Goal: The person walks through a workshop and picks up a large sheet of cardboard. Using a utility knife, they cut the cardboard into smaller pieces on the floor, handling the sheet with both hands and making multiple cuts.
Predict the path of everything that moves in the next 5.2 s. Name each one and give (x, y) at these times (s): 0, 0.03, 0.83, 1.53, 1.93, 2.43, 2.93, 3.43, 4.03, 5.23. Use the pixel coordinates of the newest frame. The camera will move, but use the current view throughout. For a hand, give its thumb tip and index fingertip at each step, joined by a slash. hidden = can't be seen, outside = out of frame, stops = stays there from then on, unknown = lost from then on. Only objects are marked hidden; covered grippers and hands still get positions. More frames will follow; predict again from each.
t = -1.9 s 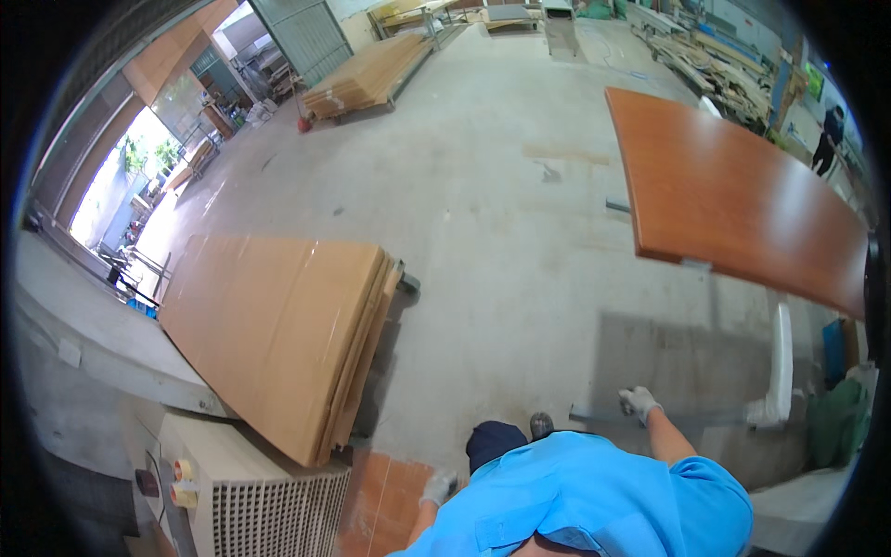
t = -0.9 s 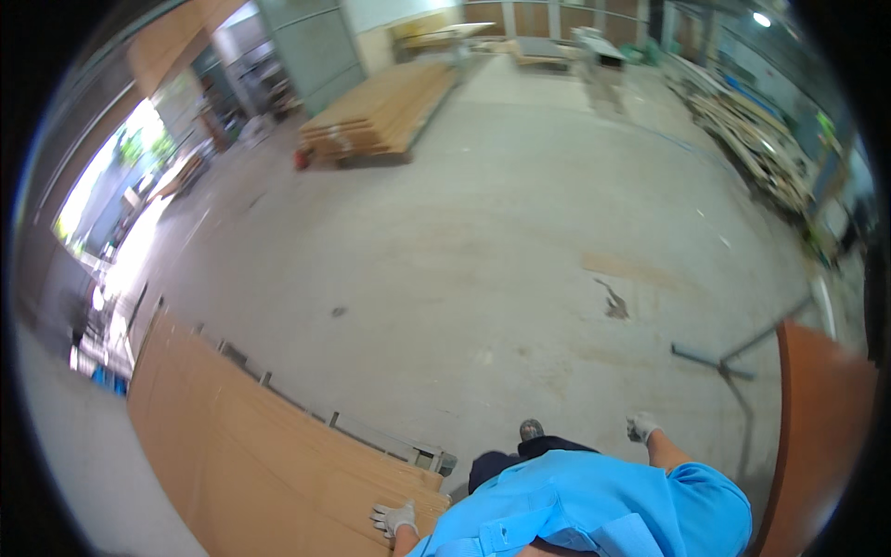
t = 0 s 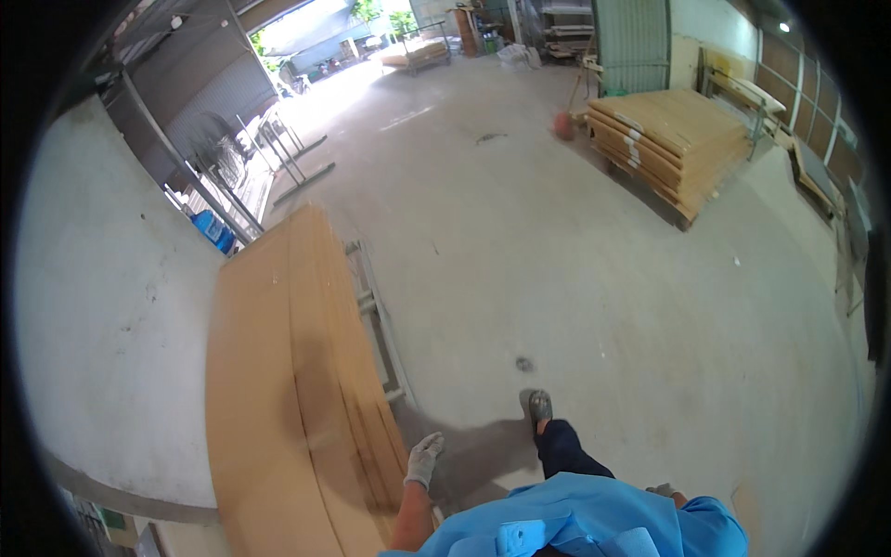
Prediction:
left hand: (440, 454)/(440, 448) (443, 435)/(443, 427) (373, 280)/(375, 280) (366, 212)/(370, 216) (322, 166)/(323, 170) (336, 143)/(337, 146) (333, 125)/(334, 128) (329, 122)/(329, 124) (321, 128)/(323, 130) (310, 118)/(311, 119)
right hand: (642, 491)/(645, 495) (643, 478)/(646, 483) (501, 239)/(507, 243) (430, 134)/(431, 135) (403, 137)/(404, 137) (382, 110)/(387, 113) (368, 112)/(371, 113) (370, 103)/(371, 104) (347, 96)/(348, 97) (323, 93)/(324, 94)

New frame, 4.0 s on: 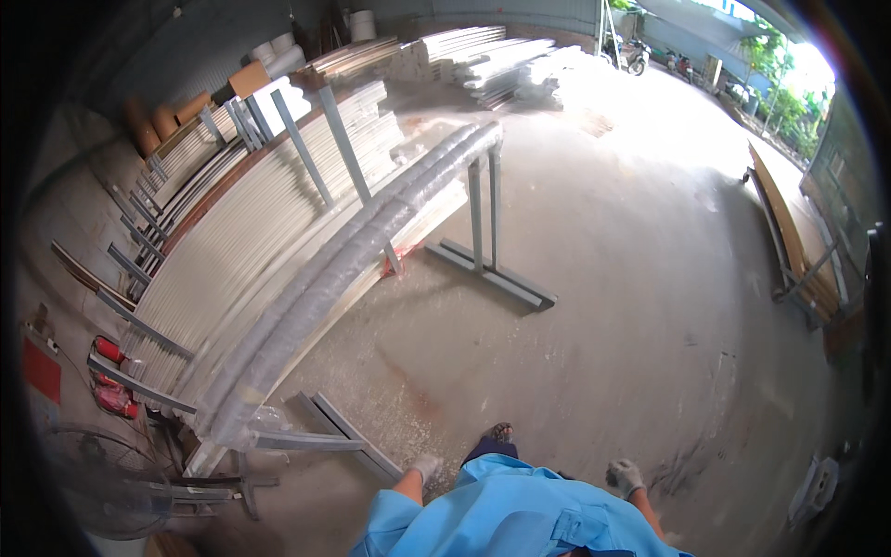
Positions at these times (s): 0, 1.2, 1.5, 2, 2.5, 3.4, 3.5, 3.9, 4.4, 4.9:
left hand: (442, 462)/(440, 469) (538, 261)/(537, 269) (531, 179)/(530, 185) (522, 159)/(524, 164) (470, 125)/(472, 127) (435, 107)/(435, 109) (415, 104)/(417, 105) (395, 91)/(396, 92) (388, 93)/(390, 96) (349, 83)/(350, 85)
right hand: (613, 463)/(612, 467) (645, 202)/(645, 206) (649, 216)/(651, 218) (594, 130)/(596, 133) (545, 120)/(545, 122) (467, 80)/(466, 81) (470, 87)/(470, 87) (458, 80)/(458, 80) (409, 63)/(409, 65) (402, 68)/(402, 69)

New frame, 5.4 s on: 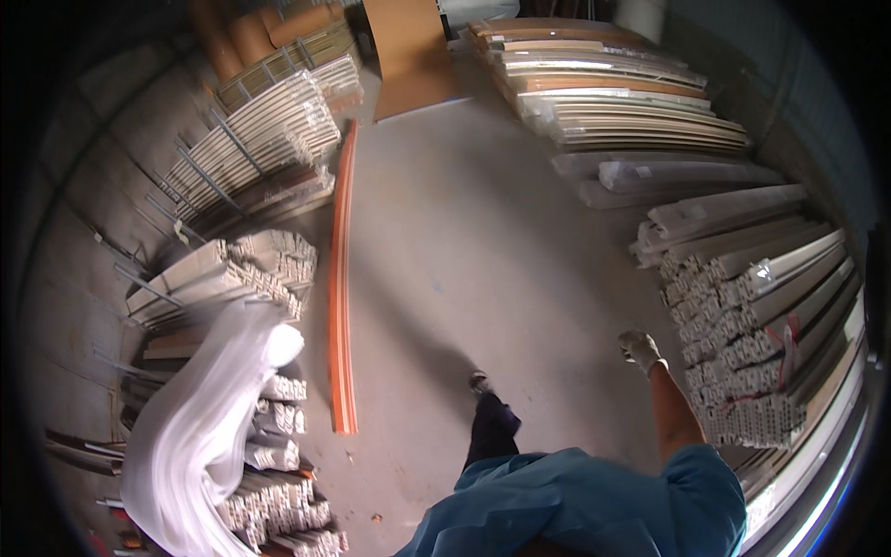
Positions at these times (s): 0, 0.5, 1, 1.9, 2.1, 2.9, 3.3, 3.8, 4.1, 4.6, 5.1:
large brown cardboard sheet: (414, 58) (414, 58) (414, 58) (414, 58) (414, 58) (414, 58) (414, 58) (414, 58) (426, 117) (425, 91) (414, 60)
blue utility knife: (452, 100) (452, 100) (452, 100) (452, 100) (452, 100) (452, 100) (449, 104) (467, 99) (471, 102) (458, 74) (451, 49)
left hand: (446, 494)/(449, 496) (385, 274)/(387, 275) (414, 240)/(417, 245) (412, 118)/(415, 120) (413, 130)/(414, 136) (440, 80)/(441, 83) (446, 87)/(447, 91) (445, 83)/(446, 86) (444, 84)/(447, 86) (439, 91)/(443, 94) (405, 75)/(410, 76)
right hand: (627, 339)/(620, 341) (577, 338)/(578, 343) (530, 136)/(527, 139) (499, 92)/(499, 93) (481, 71)/(482, 73) (456, 84)/(458, 86) (454, 102)/(452, 102) (462, 102)/(468, 102) (466, 104)/(469, 105) (455, 76)/(457, 77) (448, 51)/(450, 51)

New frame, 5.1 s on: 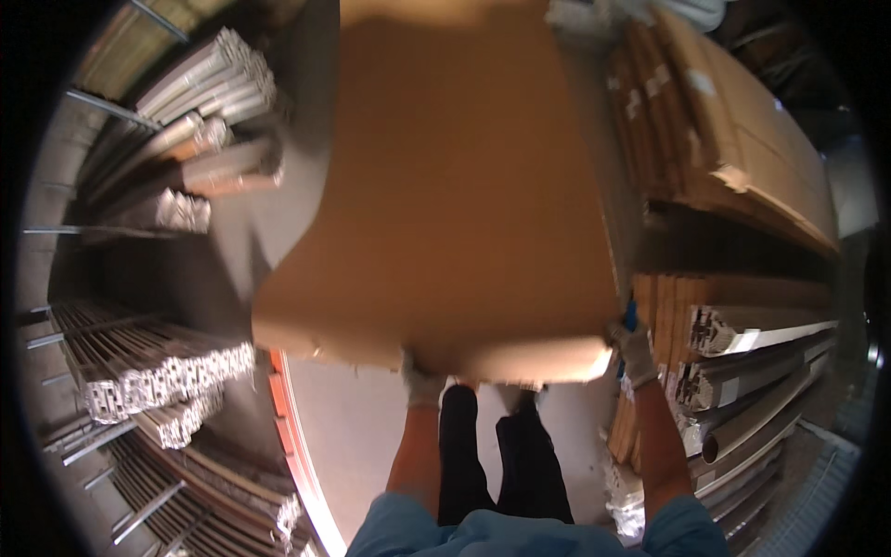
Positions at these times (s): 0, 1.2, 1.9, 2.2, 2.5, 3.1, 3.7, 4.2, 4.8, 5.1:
large brown cardboard sheet: (448, 209) outside outside outside outside outside outside outside outside outside
blue utility knife: (628, 327) outside outside outside outside outside outside outside outside outside
left hand: (405, 341)/(421, 329) outside outside outside outside outside outside outside outside outside
right hand: (612, 320)/(616, 321) (585, 553)/(587, 551) outside outside outside outside outside outside outside outside

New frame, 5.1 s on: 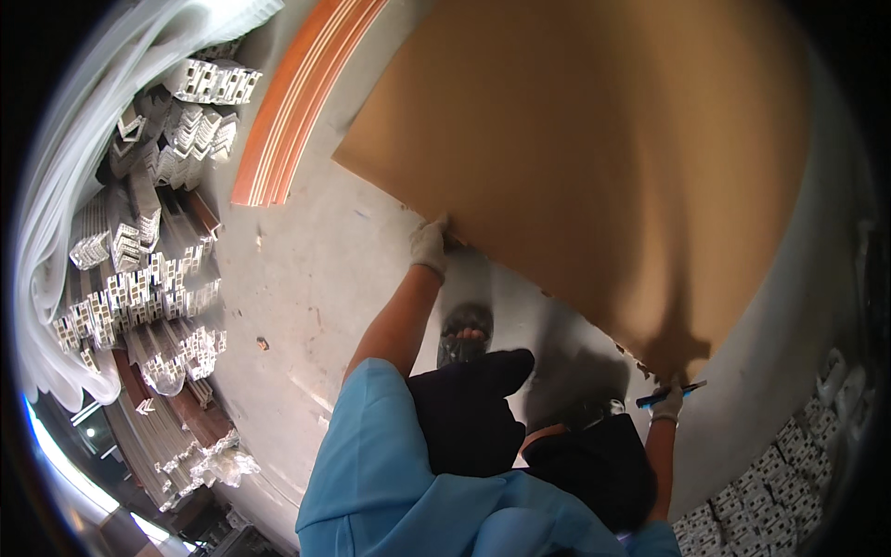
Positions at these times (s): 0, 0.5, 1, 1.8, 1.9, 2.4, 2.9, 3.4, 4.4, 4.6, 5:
large brown cardboard sheet: (592, 153) (594, 163) (595, 173) (628, 195) (637, 199) (582, 210) (571, 224) (642, 190) (650, 39) stops
blue utility knife: (668, 394) (664, 404) (660, 408) (675, 408) (674, 405) (670, 406) (668, 416) (653, 410) (631, 387) (671, 443) outside
left hand: (447, 210)/(447, 213) (443, 231)/(440, 237) (441, 242)/(435, 240) (409, 237)/(407, 246) (412, 235)/(411, 244) (422, 239)/(422, 241) (422, 250)/(417, 248) (403, 232)/(401, 248) (424, 297)/(420, 286) (340, 354)/(334, 340) (214, 510)/(224, 493)
right hand: (678, 372)/(674, 377) (666, 383)/(661, 388) (661, 388)/(656, 391) (670, 405)/(670, 411) (667, 403)/(670, 411) (661, 397)/(670, 397) (657, 408)/(672, 413) (645, 407)/(657, 413) (621, 398)/(638, 384) (657, 448)/(672, 436) outside

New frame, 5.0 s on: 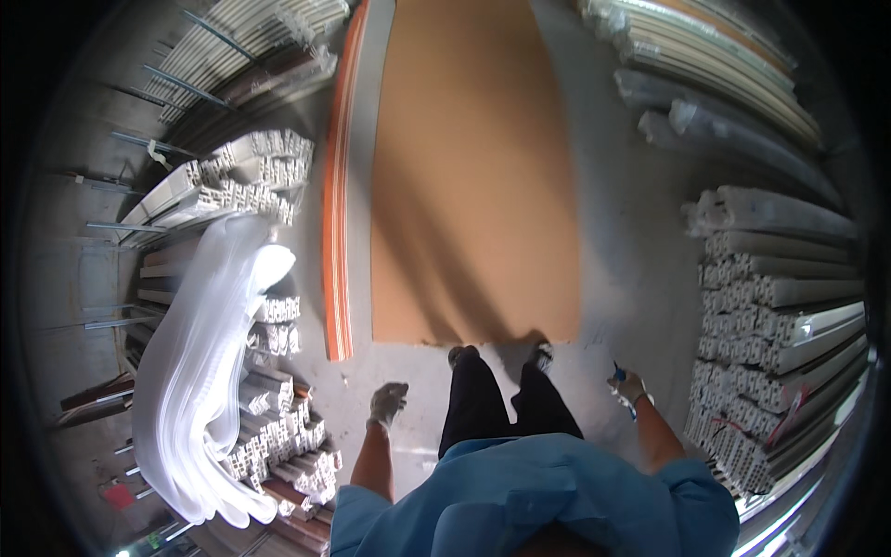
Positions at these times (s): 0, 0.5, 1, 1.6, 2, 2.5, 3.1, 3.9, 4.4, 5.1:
blue utility knife: (624, 386) (601, 295) (576, 256) (555, 52) (519, 20) outside outside outside outside outside
left hand: (404, 387)/(404, 387) (371, 358)/(374, 363) (361, 171)/(366, 176) (365, 137)/(368, 144) (350, 44)/(352, 49) outside outside (388, 1)/(387, 7) (383, 1)/(379, 8) (382, 1)/(379, 13)
right hand: (607, 382)/(613, 382) (582, 284)/(586, 286) (557, 253)/(561, 258) (542, 50)/(546, 55) (509, 21)/(512, 23) outside outside outside outside outside

